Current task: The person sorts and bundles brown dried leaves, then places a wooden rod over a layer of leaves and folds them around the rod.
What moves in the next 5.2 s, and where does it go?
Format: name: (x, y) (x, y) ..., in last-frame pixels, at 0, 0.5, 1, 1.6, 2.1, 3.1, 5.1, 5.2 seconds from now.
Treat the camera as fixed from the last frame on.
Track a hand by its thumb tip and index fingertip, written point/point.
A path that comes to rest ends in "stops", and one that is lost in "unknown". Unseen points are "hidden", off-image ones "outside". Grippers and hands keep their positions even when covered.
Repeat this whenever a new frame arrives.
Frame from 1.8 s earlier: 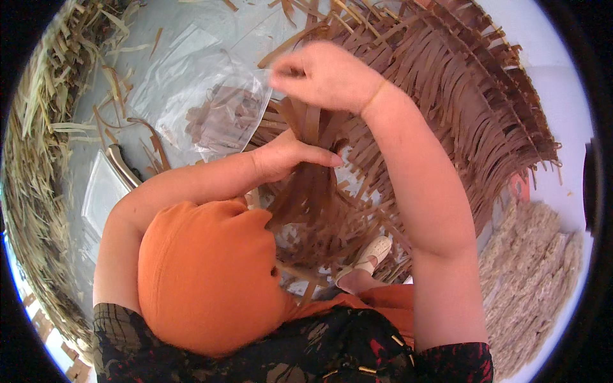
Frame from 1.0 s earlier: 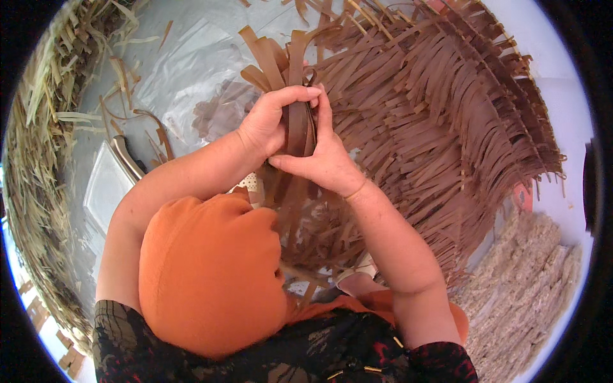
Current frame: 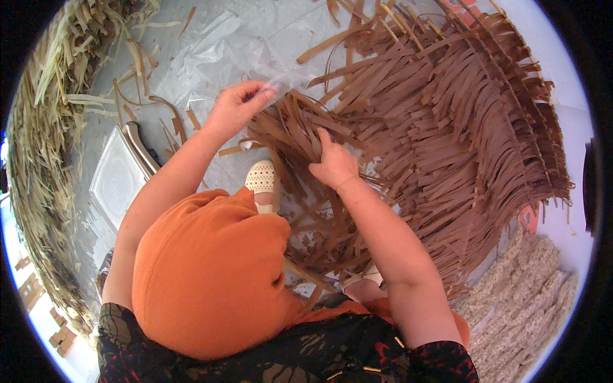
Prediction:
clear plastic bag: (235, 79) (252, 76) (244, 87) stops
bundle of brown dried leaves: (305, 137) (301, 120) (275, 120) (274, 109) (282, 115) (293, 123) stops
left hand: (270, 94)/(273, 93) (269, 107)/(272, 96) (274, 119)/(276, 114) (222, 115)/(218, 117) (237, 187)/(233, 187) (328, 211)/(323, 193) (359, 208)/(345, 193) (359, 208)/(348, 195)
right hand: (317, 166)/(321, 130) (320, 116)/(328, 88) (264, 130)/(282, 84) (278, 131)/(290, 85) (287, 139)/(298, 91) (358, 234)/(356, 232) (335, 227)/(342, 212) (339, 228)/(343, 215)

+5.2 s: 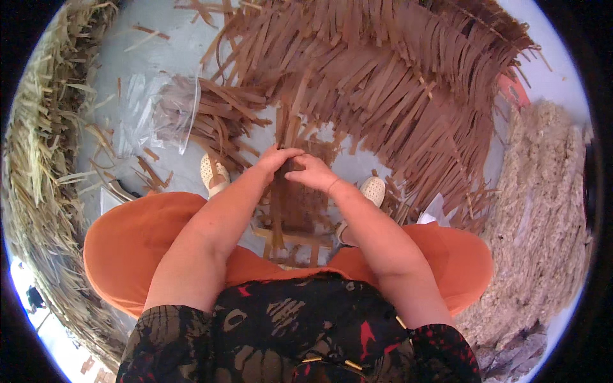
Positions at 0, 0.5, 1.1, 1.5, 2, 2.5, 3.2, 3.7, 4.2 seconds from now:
clear plastic bag: (167, 112) (167, 112) (167, 112) (167, 112) (167, 112) (167, 112) (165, 106) (154, 103) (162, 114)
small bundle of brown dried leaves: (291, 174) (353, 180) (354, 193) (352, 184) (339, 136) (316, 98) (241, 105) (213, 102) (193, 109)
left hand: (302, 152)/(295, 148) (384, 185)/(383, 127) (376, 215)/(379, 146) (372, 203)/(380, 147) (346, 96)/(345, 76) (316, 15)/(314, 10) (203, 118)/(197, 112) (180, 114)/(178, 108) (186, 126)/(182, 120)
right hand: (288, 176)/(293, 166) (435, 58)/(405, 48) (411, 68)/(417, 32) (488, 49)/(474, 33) (345, 59)/(338, 46) (295, 114)/(334, 10) (242, 116)/(233, 68) (231, 125)/(206, 100) (203, 129)/(193, 102)

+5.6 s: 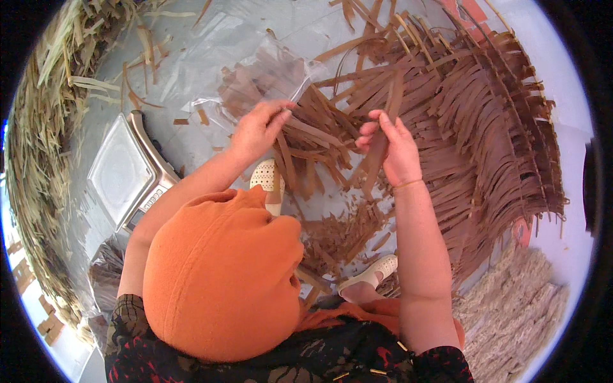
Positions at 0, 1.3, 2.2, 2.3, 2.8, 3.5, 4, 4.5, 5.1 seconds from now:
clear plastic bag: (259, 84) (295, 91) stops
long wooden rod: (476, 244) (476, 244) (460, 228) (458, 226) (464, 228) (453, 253) (477, 269) (461, 242) (466, 240)
large bunch of brown dried leaves: hidden (442, 218) (434, 209) (432, 209) (445, 231) (447, 270) (483, 291) (470, 267) (481, 267)
left hand: (290, 118)/(290, 107) (404, 190)/(412, 174) (413, 168)/(413, 150) (404, 172)/(404, 155) (421, 176)/(432, 157) (423, 192)/(426, 176) (456, 227)/(466, 207) (448, 216)/(459, 206) (449, 216)/(466, 217)
right hand: (389, 110)/(376, 113) (460, 258)/(460, 251) (455, 232)/(456, 232) (454, 234)/(454, 233) (458, 242)/(460, 244) (471, 304)/(466, 303) (482, 305)/(485, 296) (471, 280)/(466, 268) (473, 273)/(469, 256)

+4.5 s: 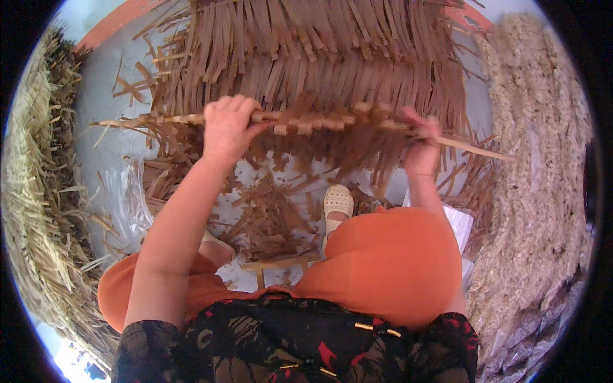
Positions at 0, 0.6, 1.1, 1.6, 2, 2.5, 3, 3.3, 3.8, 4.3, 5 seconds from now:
long wooden rod: (311, 121) (315, 112) (300, 118) (314, 139) (337, 139) (380, 171) (448, 235) (476, 285) (445, 340) hidden hidden
large bunch of brown dried leaves: (306, 139) (305, 125) (275, 139) (258, 130) (233, 131) (225, 144) (244, 178) (275, 330) (275, 330) (275, 330) (238, 153)
left hand: (265, 124)/(255, 109) (266, 124)/(275, 103) (254, 107)/(249, 89) (333, 157)/(339, 139) (312, 134)/(316, 125) (303, 140)/(303, 131) (293, 135)/(287, 119) (315, 115)/(319, 81) (452, 286)/(476, 268) (381, 154)/(391, 123) (228, 127)/(204, 107)
right hand: (430, 122)/(409, 118) (414, 115)/(396, 105) (356, 130)/(347, 141) (350, 159)/(353, 156) (423, 187)/(430, 186) (386, 182)/(387, 171) (484, 288)/(490, 274) (485, 336)/(495, 327) (431, 351)/(437, 340) (413, 300)/(417, 294) (290, 152)/(326, 144)

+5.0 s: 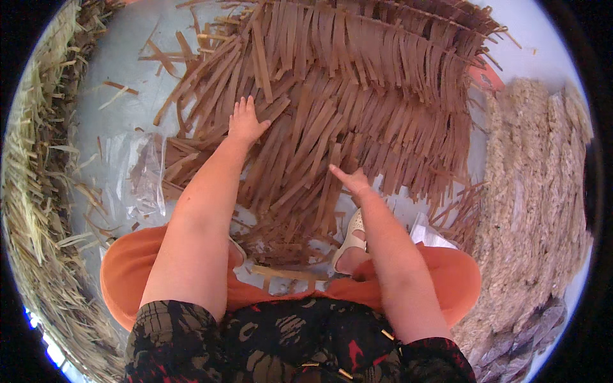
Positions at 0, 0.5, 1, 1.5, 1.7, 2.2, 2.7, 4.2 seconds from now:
large bunch of brown dried leaves: (292, 153) (324, 183) (313, 182) (310, 191) (310, 195) (313, 198) (292, 209) (259, 326)
left hand: (268, 124)/(247, 97) (319, 176)/(304, 170) (305, 172)/(295, 166) (307, 176)/(297, 166) (309, 177)/(293, 168) (305, 174)/(294, 170) (293, 184)/(293, 187) (315, 162)/(293, 86)
right hand: (330, 165)/(355, 164) (339, 180)/(358, 175) (302, 133)/(304, 124) (290, 127)/(300, 124) (308, 124)/(314, 126) (349, 167)/(361, 176) (288, 193)/(313, 181) (273, 197)/(298, 69)

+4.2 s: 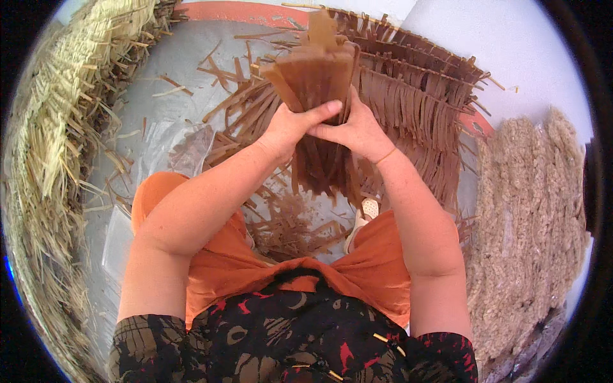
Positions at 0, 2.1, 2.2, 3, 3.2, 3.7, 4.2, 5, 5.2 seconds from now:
large bunch of brown dried leaves: (321, 113) (322, 130) (322, 131) (327, 130) (325, 131) (280, 148) (235, 167) (232, 158) (232, 159)
left hand: (337, 104)/(329, 87) (325, 91)/(333, 95) (325, 90)/(334, 95) (323, 91)/(325, 97) (310, 111)/(296, 115) (214, 155)/(208, 151) (188, 138)/(192, 138) (197, 159)/(199, 148) (194, 161)/(192, 151)
right hand: (314, 130)/(332, 80) (318, 131)/(312, 108) (317, 132)/(311, 109) (318, 131)/(314, 107) (315, 130)/(313, 111) (269, 148)/(271, 140) (227, 175)/(229, 169) (223, 158)/(227, 155) (225, 157)/(228, 155)

